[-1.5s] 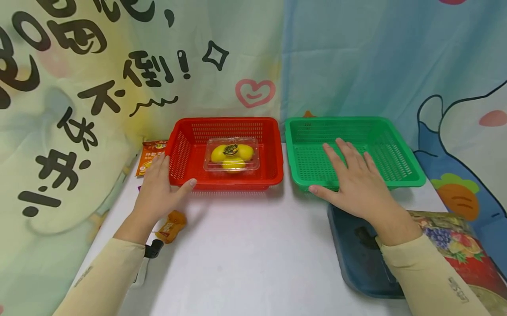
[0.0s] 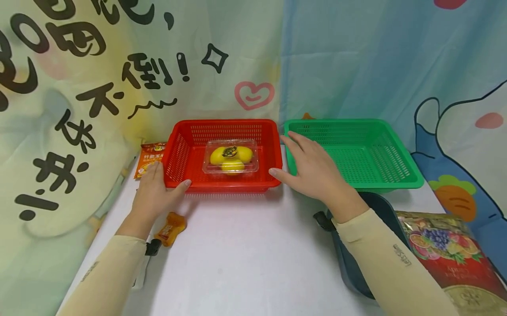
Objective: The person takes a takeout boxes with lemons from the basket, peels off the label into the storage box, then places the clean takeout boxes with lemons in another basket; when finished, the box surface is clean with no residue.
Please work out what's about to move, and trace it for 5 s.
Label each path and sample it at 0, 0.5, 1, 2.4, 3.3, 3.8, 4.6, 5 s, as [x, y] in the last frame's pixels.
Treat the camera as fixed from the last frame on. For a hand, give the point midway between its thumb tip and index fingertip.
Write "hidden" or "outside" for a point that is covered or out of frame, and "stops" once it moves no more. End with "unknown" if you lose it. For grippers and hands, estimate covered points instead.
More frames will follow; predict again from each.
right hand: [283, 155] [273, 152] [263, 146] [256, 141] [253, 152] stops

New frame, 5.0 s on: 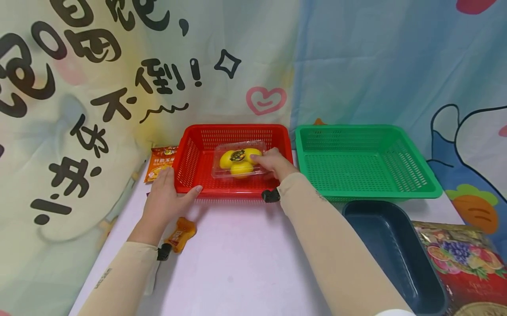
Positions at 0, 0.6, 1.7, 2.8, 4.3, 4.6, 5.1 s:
clear plastic box of lemons: [240, 160] [238, 155] [231, 155] [252, 180] [278, 239] [280, 243] [281, 243]
round black and gold label sticker: [238, 155] [234, 151] [229, 152] [252, 176] [278, 236] [280, 239] [280, 240]
right hand: [264, 156] [261, 153] [261, 150] [286, 170] [311, 232] [313, 238] [313, 239]

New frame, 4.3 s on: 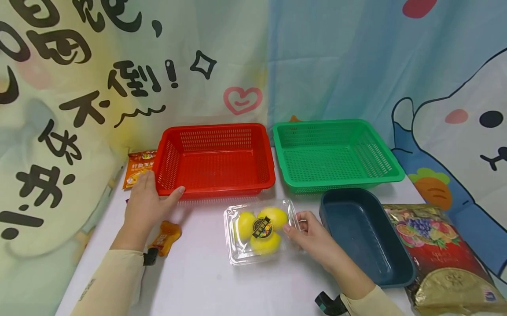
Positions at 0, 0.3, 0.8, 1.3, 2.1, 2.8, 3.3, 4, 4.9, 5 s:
right hand: [293, 221] [295, 227] [295, 228] [295, 231] [299, 222] [298, 220] [295, 220] [291, 219] [281, 219] [280, 219]

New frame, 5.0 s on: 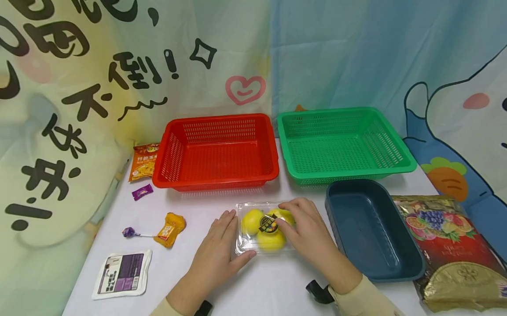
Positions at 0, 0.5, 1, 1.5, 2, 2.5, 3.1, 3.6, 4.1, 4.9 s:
right hand: [283, 212] [280, 215] [279, 216] [280, 216] [279, 218] [279, 220] [279, 222] [279, 224] [278, 226] [277, 229]

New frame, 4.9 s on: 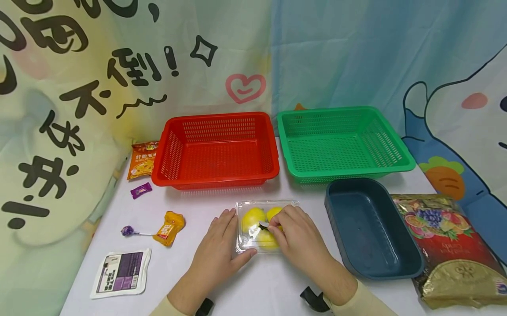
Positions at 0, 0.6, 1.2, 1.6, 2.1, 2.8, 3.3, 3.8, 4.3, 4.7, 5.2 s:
round black and gold label sticker: [265, 226] [265, 227] [265, 228] [265, 228] [265, 231] [267, 233] [277, 223] [296, 209] [318, 199] [335, 193] [350, 193]
right hand: [277, 227] [277, 229] [277, 231] [277, 231] [277, 231] [280, 226] [292, 216] [311, 204] [331, 194] [348, 190] [362, 189]

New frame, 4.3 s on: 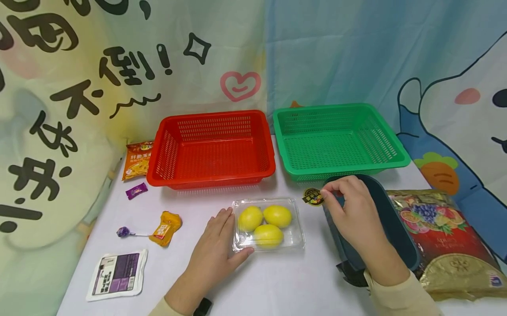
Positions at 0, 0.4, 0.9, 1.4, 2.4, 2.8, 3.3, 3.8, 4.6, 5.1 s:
round black and gold label sticker: [314, 197] [331, 191] [346, 191] [350, 193] [347, 199] [345, 201] stops
right hand: [327, 192] [344, 187] [358, 186] [361, 188] [355, 194] [351, 197] [349, 198] stops

